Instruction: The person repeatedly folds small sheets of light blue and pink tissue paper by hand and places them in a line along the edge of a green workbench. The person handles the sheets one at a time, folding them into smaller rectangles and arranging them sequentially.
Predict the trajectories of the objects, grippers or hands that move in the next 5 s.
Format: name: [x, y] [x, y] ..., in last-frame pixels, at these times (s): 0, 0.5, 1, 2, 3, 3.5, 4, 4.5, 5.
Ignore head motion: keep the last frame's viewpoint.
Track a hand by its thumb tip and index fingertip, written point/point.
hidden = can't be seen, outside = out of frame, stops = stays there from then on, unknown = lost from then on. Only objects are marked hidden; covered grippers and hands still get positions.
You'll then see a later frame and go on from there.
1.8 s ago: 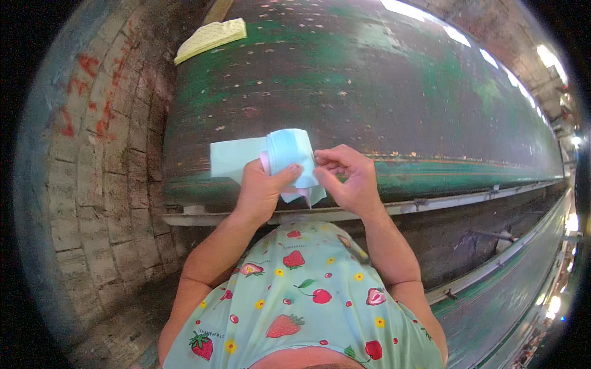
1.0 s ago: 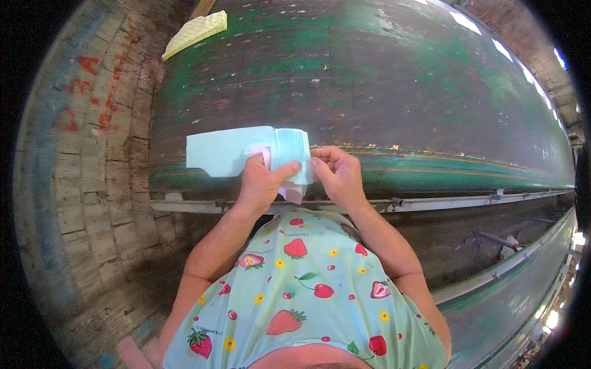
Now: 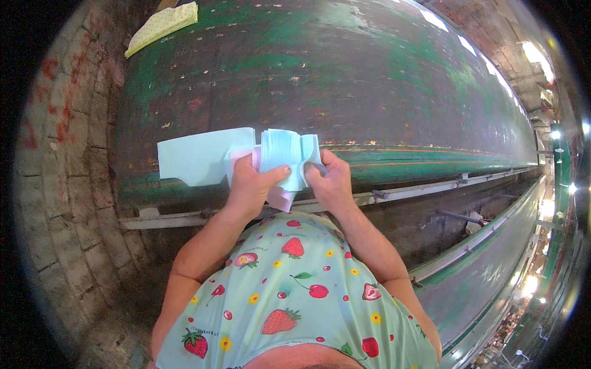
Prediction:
stack of light blue and pink sheets: [280, 161] [298, 164] [331, 182] [417, 157] [447, 160] [447, 150] [458, 148] [481, 162] [483, 164]
light blue sheet: [310, 152] [367, 149] [411, 125] [379, 134] stops
light blue sheet: hidden hidden hidden hidden [440, 150] [479, 139] [451, 139] stops
left hand: [285, 169]/[281, 153] [268, 170]/[269, 140] [307, 196]/[300, 163] [423, 166]/[418, 154] [450, 165]/[445, 155] [444, 151]/[440, 132] [458, 149]/[451, 133] [482, 166]/[480, 162] [485, 167]/[481, 161]
right hand: [307, 167]/[305, 163] [406, 151]/[406, 142] [418, 130]/[415, 122] [429, 162]/[431, 161] [454, 162]/[450, 159] [493, 144]/[492, 139] [452, 152]/[450, 148] [485, 170]/[484, 166] [483, 163]/[481, 163]

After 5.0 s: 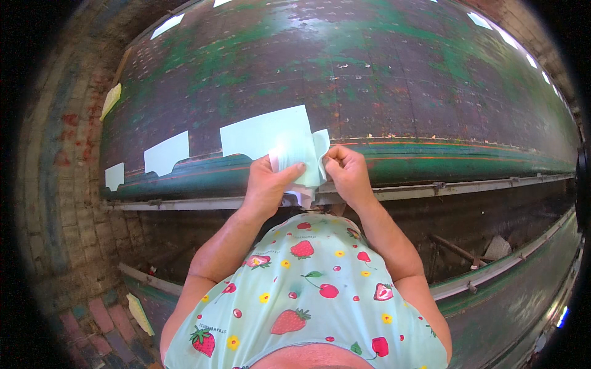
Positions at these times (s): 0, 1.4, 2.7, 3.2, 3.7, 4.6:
stack of light blue and pink sheets: [295, 162] [402, 151] [462, 150] [500, 162] [505, 160] [489, 147]
light blue sheet: [320, 148] [437, 146] [420, 130] stops
light blue sheet: hidden hidden hidden [488, 149] [490, 150] [530, 142]
left hand: [301, 167]/[300, 155] [386, 145]/[382, 125] [469, 160]/[463, 147] [503, 169]/[498, 158] [509, 165]/[505, 156] [488, 147]/[485, 129]
right hand: [323, 158]/[319, 160] [475, 146]/[474, 137] [473, 160]/[473, 157] [509, 166]/[503, 166] [507, 167]/[506, 170] [540, 150]/[538, 145]

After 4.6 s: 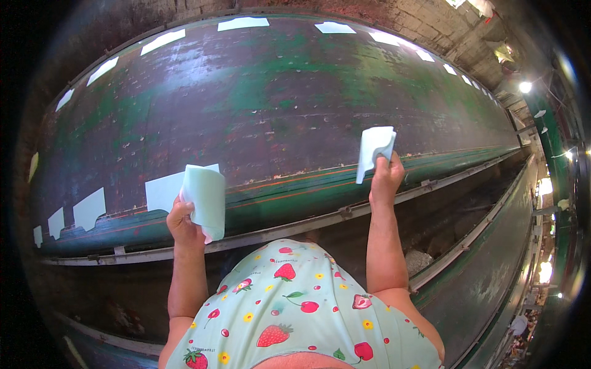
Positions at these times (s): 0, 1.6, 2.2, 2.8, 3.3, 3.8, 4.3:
stack of light blue and pink sheets: [205, 198] [363, 177] [370, 171] [423, 162] [430, 158] [444, 160] [458, 159]
light blue sheet: [375, 150] [331, 165] stops
light blue sheet: hidden [364, 171] [389, 158] [420, 144] [414, 147] stops
left hand: [188, 202]/[200, 177] [366, 184]/[362, 173] [363, 175]/[367, 154] [422, 164]/[415, 150] [434, 161]/[430, 156] [446, 162]/[443, 157] [460, 164]/[457, 158]
right hand: [379, 158]/[373, 152] [374, 180]/[373, 182] [422, 153]/[418, 146] [425, 141]/[422, 138] [438, 164]/[436, 162] [447, 161]/[445, 163] [460, 163]/[458, 163]

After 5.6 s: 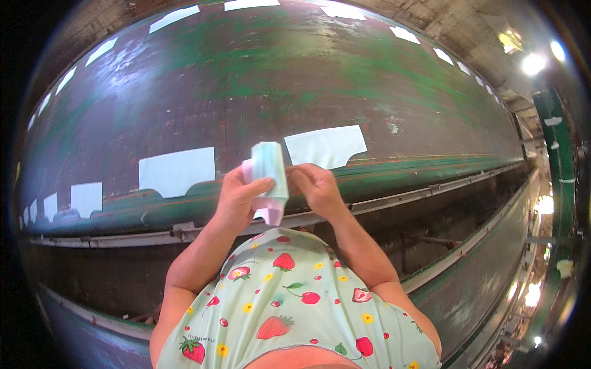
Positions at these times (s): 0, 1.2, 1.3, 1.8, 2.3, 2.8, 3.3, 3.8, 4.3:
stack of light blue and pink sheets: [268, 175] [374, 177] [372, 177] [380, 169] [423, 169] [432, 162] [445, 164] [464, 166] [470, 165]
light blue sheet: hidden [368, 167] [366, 169] [396, 167] [450, 133] [418, 146] stops
left hand: [270, 182]/[271, 168] [376, 183]/[376, 172] [371, 184]/[371, 172] [373, 167]/[376, 147] [420, 169]/[415, 151] [435, 165]/[430, 156] [449, 168]/[447, 162] [467, 171]/[465, 167] [472, 170]/[470, 165]
right hand: [294, 175]/[286, 172] [382, 181]/[378, 181] [381, 181]/[377, 182] [431, 163]/[431, 163] [463, 141]/[460, 140] [438, 161]/[432, 159] [451, 170]/[450, 166] [467, 172]/[464, 170] [471, 169]/[468, 169]

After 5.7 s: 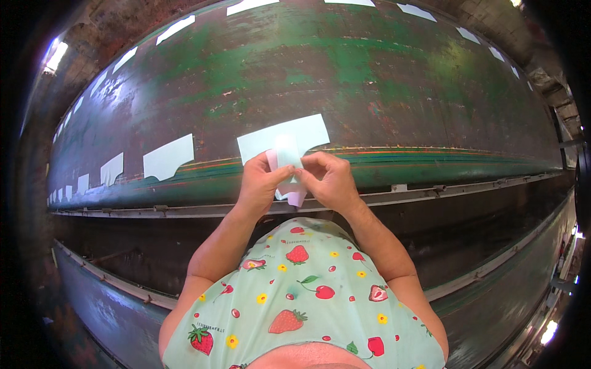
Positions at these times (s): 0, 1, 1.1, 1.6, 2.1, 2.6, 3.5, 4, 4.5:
stack of light blue and pink sheets: [289, 164] [314, 169] [316, 170] [336, 169] [393, 162] [403, 154] [455, 158] [486, 165] [495, 160]
light blue sheet: hidden hidden hidden [352, 159] [397, 158] [446, 126] [421, 136] stops
light blue sheet: hidden hidden hidden hidden hidden hidden hidden [453, 168] [505, 142]
left hand: [290, 167]/[292, 156] [318, 174]/[319, 163] [319, 175]/[320, 164] [338, 174]/[339, 163] [382, 158]/[384, 148] [399, 150]/[397, 139] [460, 161]/[455, 153] [490, 167]/[485, 162] [492, 154]/[491, 149]
right hand: [298, 171]/[301, 165] [329, 174]/[330, 174] [332, 174]/[331, 174] [347, 176]/[346, 177] [431, 150]/[430, 154] [452, 127]/[448, 126] [463, 161]/[458, 157] [485, 171]/[482, 170] [526, 149]/[523, 145]

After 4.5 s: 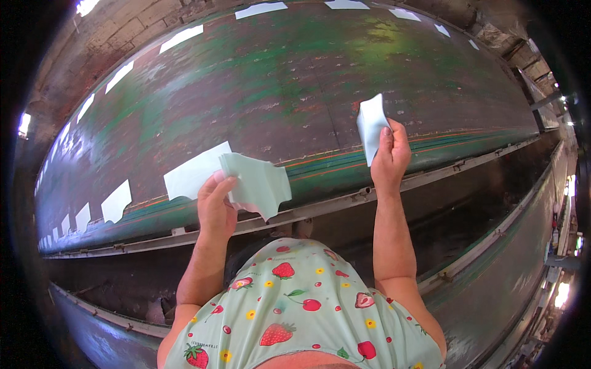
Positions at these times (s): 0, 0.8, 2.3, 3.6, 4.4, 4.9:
stack of light blue and pink sheets: [254, 183] [287, 170] [404, 156] [451, 139] [456, 138] [472, 140]
light blue sheet: [372, 126] [342, 141] stops
left hand: [232, 179]/[237, 169] [286, 171]/[288, 164] [409, 158]/[404, 151] [450, 138]/[446, 132] [461, 138]/[458, 135] [468, 132]/[466, 130]
right hand: [383, 128]/[378, 122] [301, 175]/[300, 165] [414, 161]/[412, 158] [452, 124]/[446, 120] [464, 143]/[460, 139] [478, 129]/[475, 129]

